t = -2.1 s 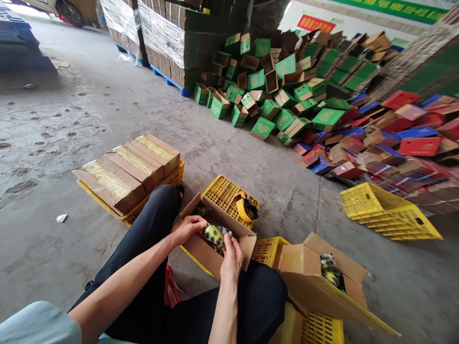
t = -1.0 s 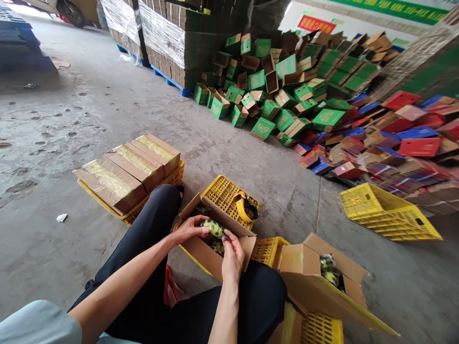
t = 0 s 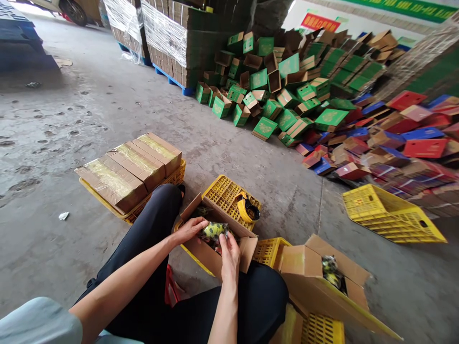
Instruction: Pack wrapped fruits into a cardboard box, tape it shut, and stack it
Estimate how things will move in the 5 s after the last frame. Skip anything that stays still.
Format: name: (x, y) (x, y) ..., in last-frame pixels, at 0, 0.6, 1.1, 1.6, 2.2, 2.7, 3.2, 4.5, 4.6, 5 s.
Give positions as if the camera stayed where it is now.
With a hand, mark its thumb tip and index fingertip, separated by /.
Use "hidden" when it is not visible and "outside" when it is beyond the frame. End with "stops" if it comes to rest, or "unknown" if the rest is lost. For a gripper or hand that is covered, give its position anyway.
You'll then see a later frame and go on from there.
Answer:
yellow-green fruit in dotted plastic wrap: hidden hidden (215, 232) (222, 229) (222, 229) (219, 232) (219, 228) (219, 232) (217, 224) (210, 220)
left hand: (210, 222)/(211, 226) (210, 224)/(210, 222) (214, 233)/(210, 232) (219, 215)/(216, 220) (216, 224)/(220, 222) (212, 214)/(221, 224) (216, 220)/(219, 224) (214, 220)/(218, 216) (213, 215)/(215, 214) (209, 224)/(210, 224)
right hand: (224, 234)/(224, 229) (208, 234)/(206, 226) (221, 236)/(218, 230) (237, 241)/(233, 236) (242, 243)/(241, 236) (231, 237)/(229, 235) unknown

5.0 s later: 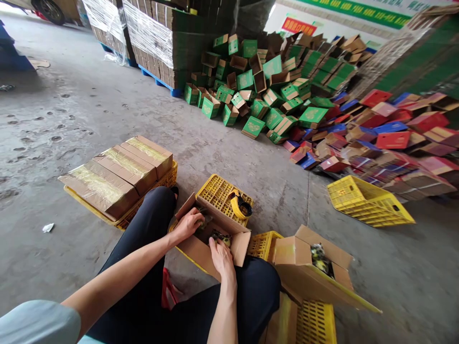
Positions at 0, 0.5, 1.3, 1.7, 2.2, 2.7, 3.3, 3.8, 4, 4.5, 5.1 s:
yellow-green fruit in dotted plastic wrap: (204, 219) (197, 210) hidden hidden hidden hidden hidden hidden hidden hidden hidden
yellow-green fruit in dotted plastic wrap: (222, 239) (218, 237) (214, 234) (214, 237) (217, 235) (219, 235) (219, 232) (218, 233) (216, 230) (219, 236) hidden
left hand: (203, 223)/(205, 223) (208, 226)/(210, 225) (212, 240)/(220, 233) (211, 241)/(218, 233) (209, 236)/(213, 224) (210, 231)/(209, 226) (209, 224)/(206, 223) (210, 232)/(215, 222) (209, 233)/(213, 220) (208, 226)/(212, 214) (200, 227)/(206, 224)
right hand: (210, 237)/(208, 244) (225, 236)/(223, 232) (225, 232)/(223, 229) (225, 232)/(223, 231) (232, 233)/(231, 229) (236, 234)/(235, 232) (235, 233)/(234, 231) (233, 238)/(231, 239) (233, 235)/(231, 227) (227, 232)/(229, 230) (214, 236)/(213, 230)

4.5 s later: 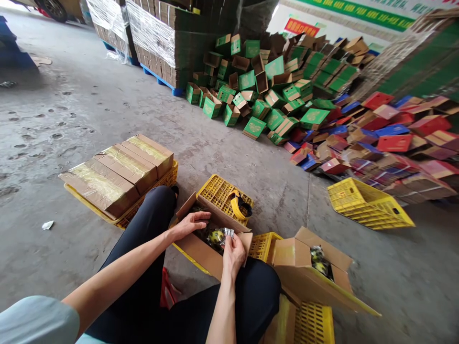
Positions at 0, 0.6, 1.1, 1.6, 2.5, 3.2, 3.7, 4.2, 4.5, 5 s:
yellow-green fruit in dotted plastic wrap: hidden hidden (211, 238) (219, 232) (217, 232) (217, 234) (216, 233) (217, 234) (216, 232) (208, 215)
left hand: (208, 226)/(212, 214) (200, 227)/(206, 224) (201, 224)/(197, 223) (209, 226)/(207, 226) (210, 235)/(215, 226) (211, 234)/(216, 226) (210, 236)/(215, 225) (210, 237)/(215, 226) (210, 228)/(214, 227) (204, 212)/(205, 212)
right hand: (227, 233)/(229, 231) (214, 236)/(213, 231) (220, 240)/(219, 237) (229, 237)/(225, 232) (231, 233)/(228, 232) (231, 234)/(230, 234) (231, 235)/(230, 235) (231, 235)/(230, 235) (231, 234)/(230, 235) (220, 236)/(218, 234)

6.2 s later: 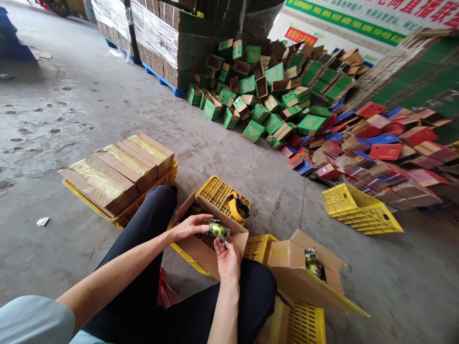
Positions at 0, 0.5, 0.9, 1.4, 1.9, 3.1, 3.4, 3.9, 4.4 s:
left hand: (209, 227)/(213, 217) (209, 226)/(204, 226) (210, 233)/(213, 231) (206, 220)/(202, 223) (209, 232)/(213, 220) (207, 220)/(206, 228) (207, 219)/(209, 227) (207, 219)/(207, 226) (203, 211)/(205, 220)
right hand: (225, 240)/(224, 234) (222, 232)/(218, 228) (225, 232)/(222, 231) (218, 233)/(228, 221) (217, 233)/(218, 226) (221, 231)/(217, 231) (223, 232)/(218, 233) (223, 232)/(223, 228) (224, 233)/(226, 229)

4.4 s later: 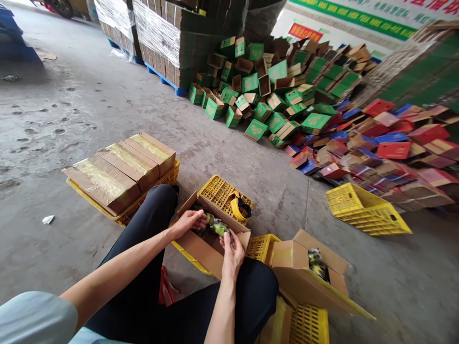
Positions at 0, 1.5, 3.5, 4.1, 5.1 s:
left hand: (204, 210)/(207, 219) (211, 231)/(215, 216) (210, 222)/(207, 226) (210, 228)/(215, 221) (210, 230)/(213, 214)

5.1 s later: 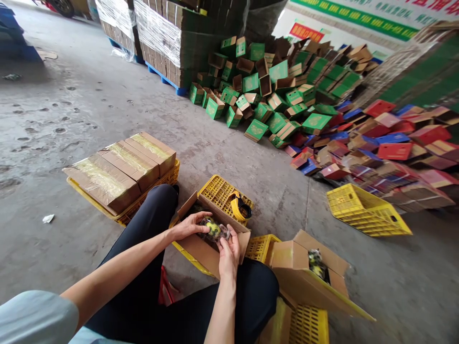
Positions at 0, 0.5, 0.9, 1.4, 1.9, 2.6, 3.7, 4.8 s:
yellow-green fruit in dotted plastic wrap: (214, 230) (224, 237) (221, 234) hidden hidden hidden hidden hidden
yellow-green fruit in dotted plastic wrap: hidden hidden (208, 224) (207, 225) (215, 234) (212, 235) (212, 234) (215, 230)
left hand: (210, 231)/(213, 215) (208, 221)/(210, 210) (206, 218)/(208, 210) (206, 217)/(207, 210) (208, 222)/(213, 218) stops
right hand: (223, 236)/(229, 224) (231, 236)/(231, 232) (213, 236)/(213, 240) (215, 228)/(214, 227) (229, 234)/(228, 232) (226, 232)/(224, 229) (225, 233)/(225, 233) (223, 233)/(222, 228)

